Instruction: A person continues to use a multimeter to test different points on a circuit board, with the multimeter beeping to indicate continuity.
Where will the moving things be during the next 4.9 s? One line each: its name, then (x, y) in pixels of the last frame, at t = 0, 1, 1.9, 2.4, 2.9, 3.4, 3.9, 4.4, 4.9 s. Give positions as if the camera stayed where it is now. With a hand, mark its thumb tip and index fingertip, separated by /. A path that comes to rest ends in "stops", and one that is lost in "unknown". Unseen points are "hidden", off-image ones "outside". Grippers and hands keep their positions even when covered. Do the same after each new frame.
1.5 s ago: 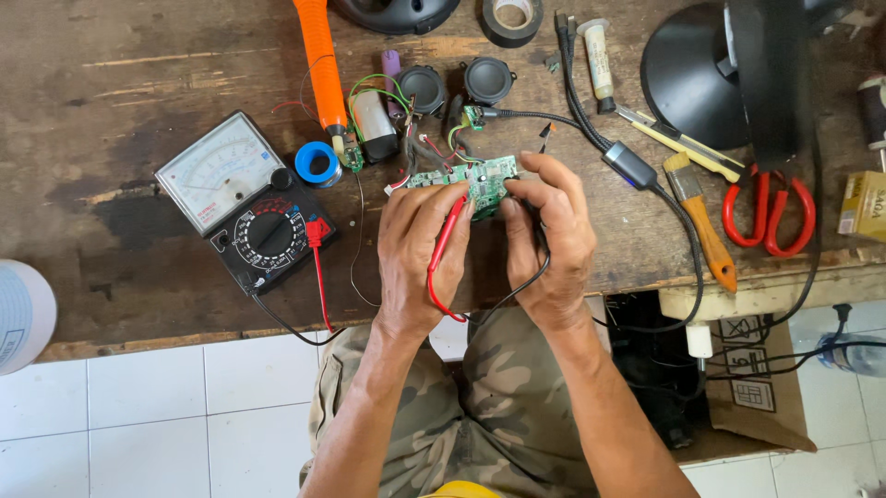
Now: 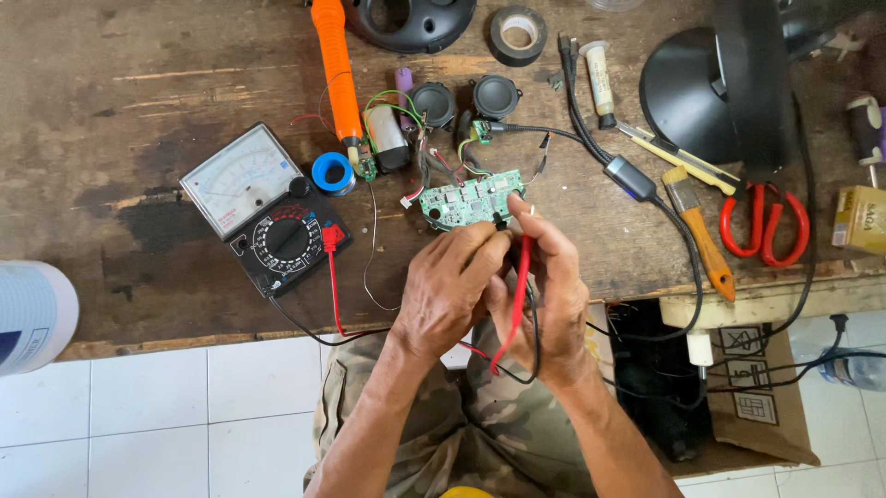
red multimeter probe: (523, 266) (556, 231) (540, 222) stops
black multimeter probe: (500, 224) (452, 230) (463, 236) stops
left hand: (502, 263)/(510, 238) (474, 220)/(477, 208) (487, 219)/(491, 203) stops
right hand: (489, 277)/(527, 218) (524, 212)/(515, 190) (522, 212)/(523, 205) stops

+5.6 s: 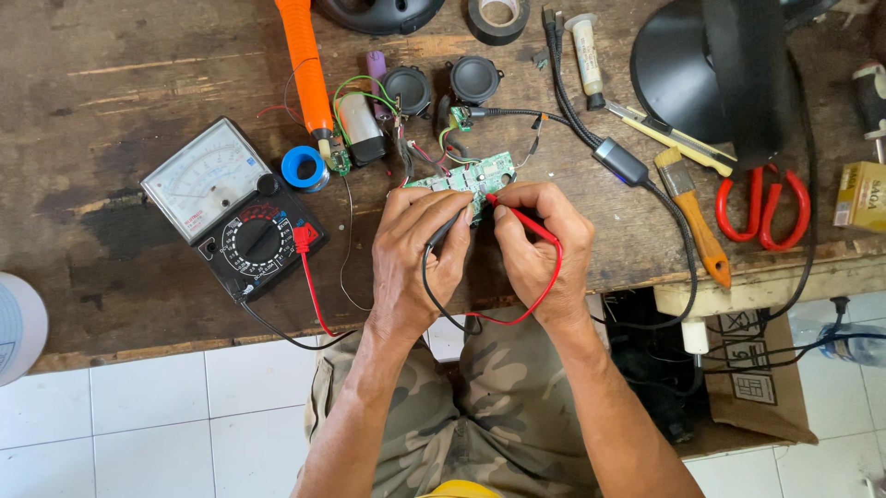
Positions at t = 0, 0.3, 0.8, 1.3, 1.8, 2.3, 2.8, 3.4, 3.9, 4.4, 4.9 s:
right hand: (503, 205)/(499, 203) (503, 206)/(499, 203) (502, 206)/(500, 202) (503, 205)/(502, 202) (502, 206)/(499, 205) (501, 206)/(498, 204) (502, 206)/(499, 205) (502, 206)/(499, 204) (504, 207)/(501, 205) (504, 205)/(501, 203) (518, 205)/(518, 184)

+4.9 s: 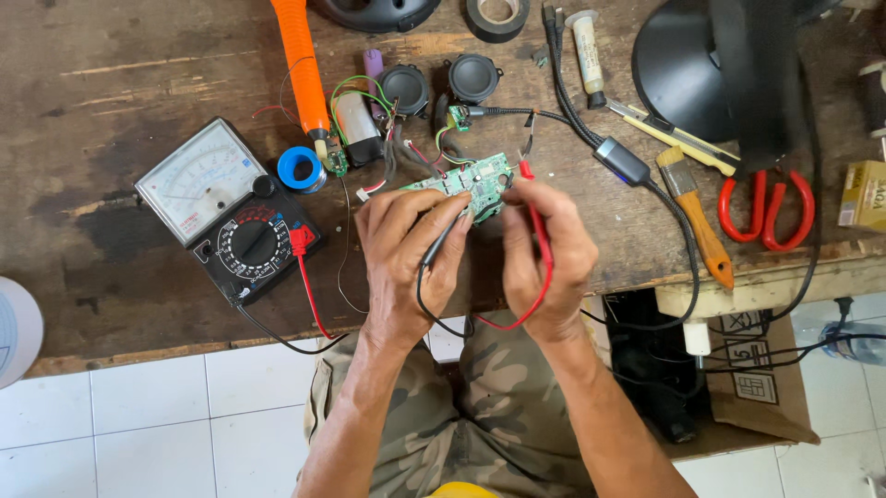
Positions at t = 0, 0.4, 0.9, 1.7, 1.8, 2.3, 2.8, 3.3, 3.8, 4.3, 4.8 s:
red multimeter probe: (536, 214) (479, 217) (440, 242) (444, 240) stops
black multimeter probe: (438, 243) (461, 272) (547, 214) (520, 224) (524, 226) (527, 227) stops
left hand: (466, 217)/(469, 199) (467, 227)/(486, 191) (462, 221)/(458, 204) stops
right hand: (517, 207)/(518, 186) (473, 243)/(455, 212) (527, 195)/(521, 181) (501, 210)/(499, 202) (504, 207)/(497, 197) (509, 209)/(502, 203) (506, 212)/(500, 210) stops

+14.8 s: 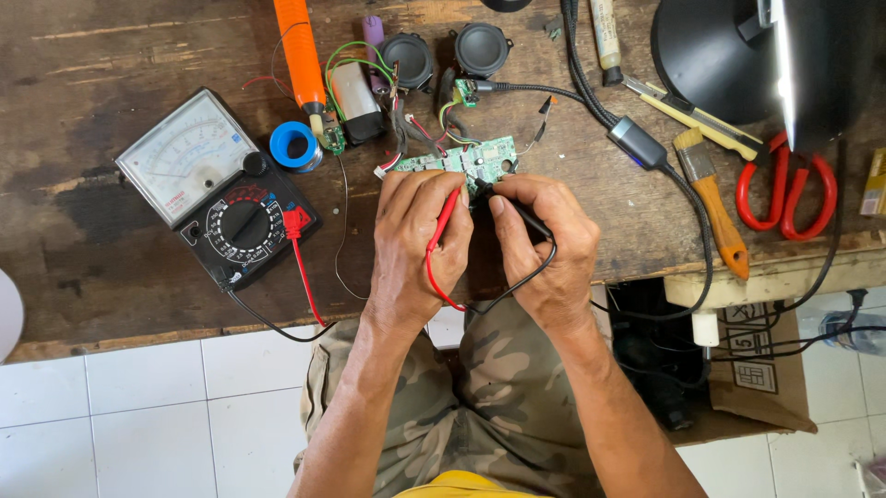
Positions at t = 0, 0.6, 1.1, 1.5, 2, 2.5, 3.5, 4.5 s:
red multimeter probe: (444, 217) (424, 219) (417, 209) (408, 226) (379, 219) (381, 251) (383, 217) (384, 214)
black multimeter probe: (527, 214) (525, 209) (520, 209) (508, 207) (484, 246) (509, 226) (525, 207) (509, 184)
green circuit board: (469, 162) (469, 162) (469, 162) (432, 192) (412, 206) (397, 198) (416, 173) (412, 164)
left hand: (459, 187)/(464, 180) (441, 188)/(443, 172) (432, 186)/(432, 168) (422, 198)/(419, 179) (400, 196)/(395, 180) (400, 218)/(399, 205) (410, 186)/(414, 178) (411, 188)/(414, 174)
right hand: (499, 196)/(498, 189) (506, 195)/(500, 182) (506, 198)/(502, 184) (491, 197)/(486, 168) (464, 231)/(459, 203) (484, 210)/(474, 190) (496, 183)/(493, 178) (471, 165)/(476, 156)

